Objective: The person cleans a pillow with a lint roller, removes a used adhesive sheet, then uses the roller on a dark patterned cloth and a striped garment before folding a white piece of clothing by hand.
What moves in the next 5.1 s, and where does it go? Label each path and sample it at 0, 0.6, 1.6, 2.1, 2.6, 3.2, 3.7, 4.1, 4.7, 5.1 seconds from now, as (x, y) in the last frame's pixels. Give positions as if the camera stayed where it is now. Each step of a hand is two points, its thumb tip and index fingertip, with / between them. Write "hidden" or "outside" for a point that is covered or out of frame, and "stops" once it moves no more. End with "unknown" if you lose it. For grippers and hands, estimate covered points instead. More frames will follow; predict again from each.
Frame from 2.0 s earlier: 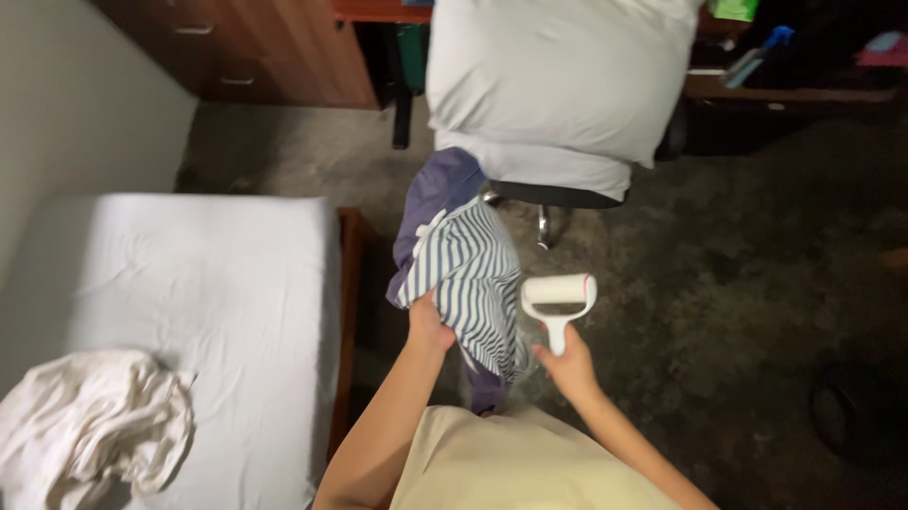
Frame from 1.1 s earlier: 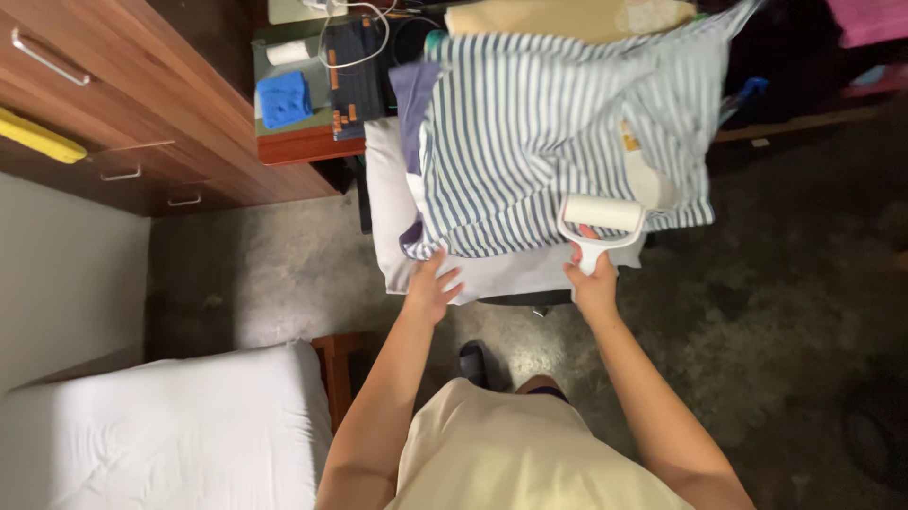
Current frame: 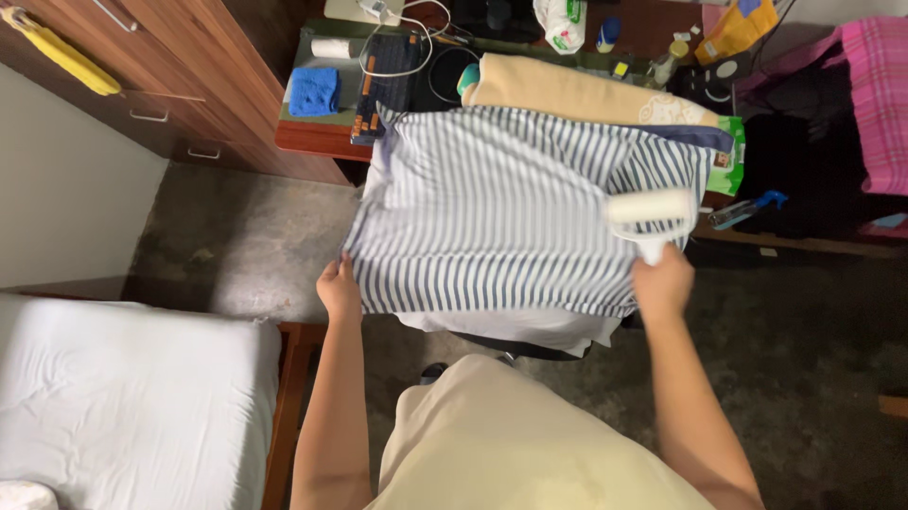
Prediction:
white lint roller: (650, 217) (416, 283) (395, 241) (606, 245) (387, 173) (631, 181) (516, 162) (676, 169) (662, 322) (630, 214)
blue and white striped garment: (518, 213) (531, 203) (531, 208) (531, 225) (552, 210) (531, 225) (503, 229) (503, 213) (497, 207) (532, 233)
left hand: (346, 253)/(351, 258) (346, 266)/(360, 266) (341, 271)/(361, 267) (353, 272)/(365, 272) (374, 178)/(386, 174) (376, 166)/(385, 180) (351, 139)/(357, 133) (430, 135)/(422, 97) (619, 177)/(617, 167) (632, 126)/(625, 129)
right hand: (638, 258)/(645, 248) (444, 298)/(462, 293) (397, 255)/(422, 257) (615, 250)/(644, 256) (413, 180)/(438, 190) (635, 177)/(666, 185) (528, 156)/(544, 160) (703, 181)/(707, 196) (673, 340)/(658, 343) (635, 235)/(631, 245)

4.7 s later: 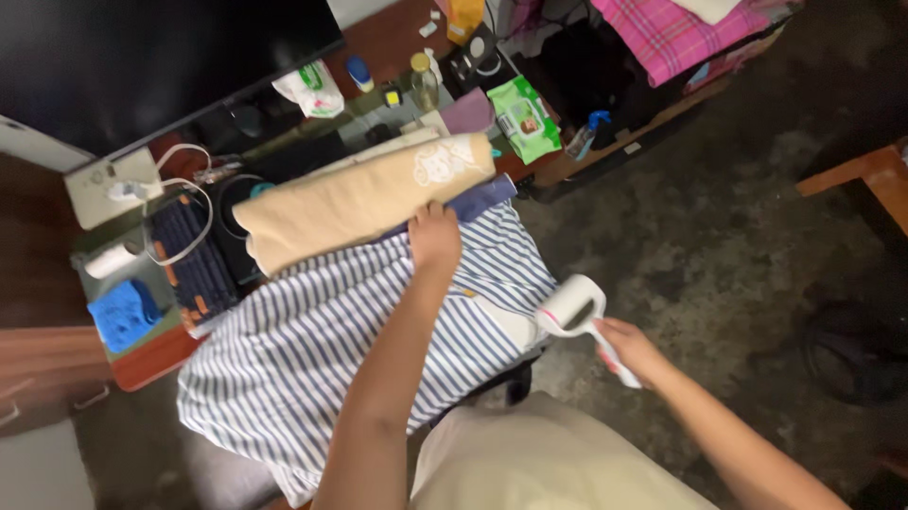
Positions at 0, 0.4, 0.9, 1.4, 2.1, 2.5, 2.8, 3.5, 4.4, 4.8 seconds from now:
white lint roller: (579, 313) (491, 233) (550, 234) (591, 338) (454, 394) (514, 360) (433, 380) outside outside outside
blue and white striped garment: (362, 333) (409, 332) (376, 320) (377, 321) (352, 325) (355, 338) (355, 338) (355, 338) hidden hidden
left hand: (453, 221)/(446, 211) (430, 175)/(427, 178) (513, 292)/(479, 303) (460, 275)/(456, 285) (439, 280)/(443, 289) (312, 411)/(323, 412) outside outside outside outside
right hand: (596, 327)/(588, 333) (507, 250)/(510, 260) (568, 239)/(570, 259) (600, 350)/(603, 342) (481, 398)/(497, 388) (528, 370)/(533, 377) (464, 388)/(455, 387) outside outside outside

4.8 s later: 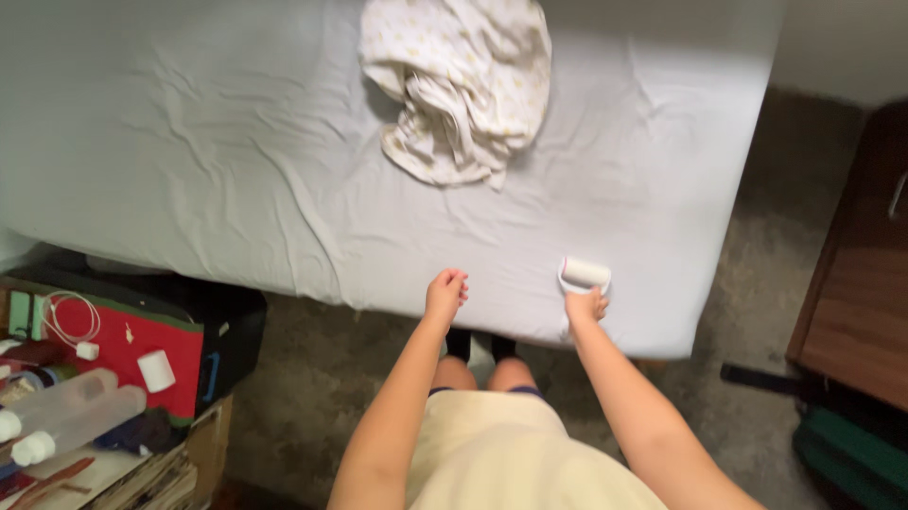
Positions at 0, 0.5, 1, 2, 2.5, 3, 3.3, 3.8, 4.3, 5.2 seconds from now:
white patterned cloth: (457, 85) (467, 81) (457, 98) (398, 136) (355, 261) (340, 254) (272, 257) (353, 231) (373, 229) (369, 228)
left hand: (462, 276)/(467, 278) (408, 206)/(416, 207) (386, 178)/(387, 172) (149, 257)/(150, 245) (129, 300)/(111, 278) (162, 397)/(166, 389) (38, 360)/(47, 345) (123, 325)/(146, 299) (107, 262)/(122, 256) (296, 364)/(317, 319)
right hand: (566, 290)/(590, 285) (467, 162)/(476, 137) (370, 235)/(368, 229) (534, 140)/(532, 138) (393, 366)/(392, 347) (313, 402)/(316, 386) (311, 370)/(305, 341) (476, 301)/(468, 298) (565, 373)/(564, 365) (401, 362)/(401, 350)

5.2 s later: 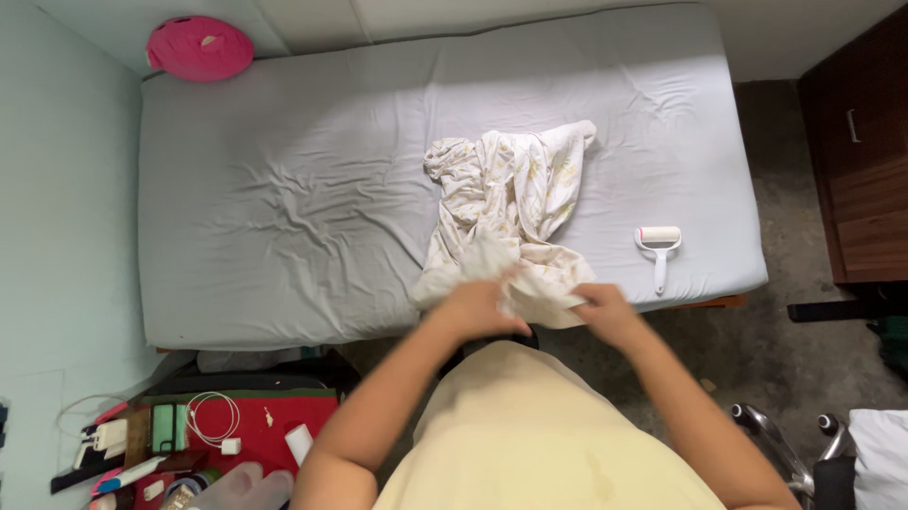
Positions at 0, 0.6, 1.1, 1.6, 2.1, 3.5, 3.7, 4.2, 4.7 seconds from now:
white patterned cloth: (504, 227) (499, 246) (487, 244) (467, 255) (473, 253) (498, 271) (516, 275) (548, 310) (551, 282)
left hand: (509, 319)/(513, 281) (332, 302)/(330, 302) (479, 348)/(479, 335) (427, 374)/(432, 360) (447, 393)/(445, 380) (449, 334)/(459, 329) (487, 319)/(511, 308) (636, 340)/(649, 335) (624, 417)/(628, 422)
right hand: (578, 306)/(572, 299) (619, 318)/(610, 312) (514, 351)/(501, 338) (556, 296)/(552, 301) (501, 294)/(482, 308) (610, 311)/(586, 303) (635, 342)/(600, 329) (666, 427)/(651, 420) (652, 420)/(702, 371)

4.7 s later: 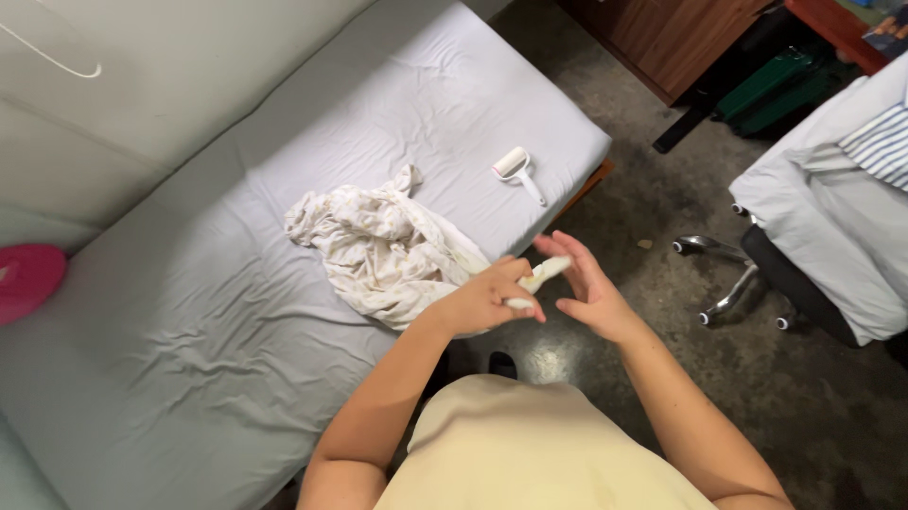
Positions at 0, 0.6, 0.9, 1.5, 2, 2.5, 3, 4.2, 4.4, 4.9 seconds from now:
white patterned cloth: (404, 255) (387, 243) (374, 257) (372, 239) (384, 249) (411, 254) (506, 295) (785, 438) (775, 428) (733, 396)
left hand: (533, 316)/(538, 317) (431, 287)/(440, 275) (472, 310)/(482, 312) (487, 284)/(479, 274) (468, 332)/(461, 323) (445, 313)/(449, 303) (563, 350)/(570, 339) (732, 346)/(737, 339) (796, 394)/(799, 380) (745, 364)/(741, 350)
right hand: (553, 301)/(556, 237) (531, 233)/(519, 230) (493, 257)/(484, 240) (507, 289)/(493, 270) (519, 306)/(516, 300) (630, 343)/(641, 333) (656, 393)/(671, 375) outside/(894, 489) (807, 467)/(877, 423) (805, 406)/(815, 398)

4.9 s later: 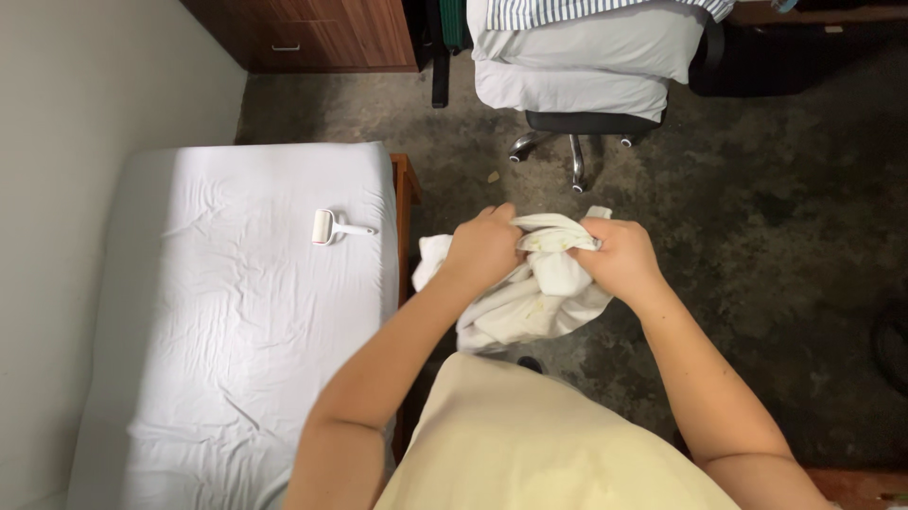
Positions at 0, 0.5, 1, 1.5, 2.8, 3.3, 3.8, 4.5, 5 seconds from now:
white patterned cloth: (532, 283) (586, 283) (609, 275) (588, 284) (654, 322) (561, 287) (549, 270) (575, 261) (615, 260)
left hand: (521, 254)/(512, 246) (507, 271)/(507, 265) (492, 292)/(520, 284) (523, 277)/(524, 262) (537, 299)/(529, 297) (548, 269)/(528, 280) (530, 314)/(529, 306) (503, 331)/(503, 314) (445, 262)/(444, 256)
right hand: (569, 250)/(573, 237) (629, 260)/(632, 247) (683, 235)/(684, 221) (648, 251)/(643, 231) (788, 287)/(790, 274) (630, 298)/(623, 230) (583, 246)/(574, 228) (623, 213)/(614, 199) (699, 221)/(697, 208)

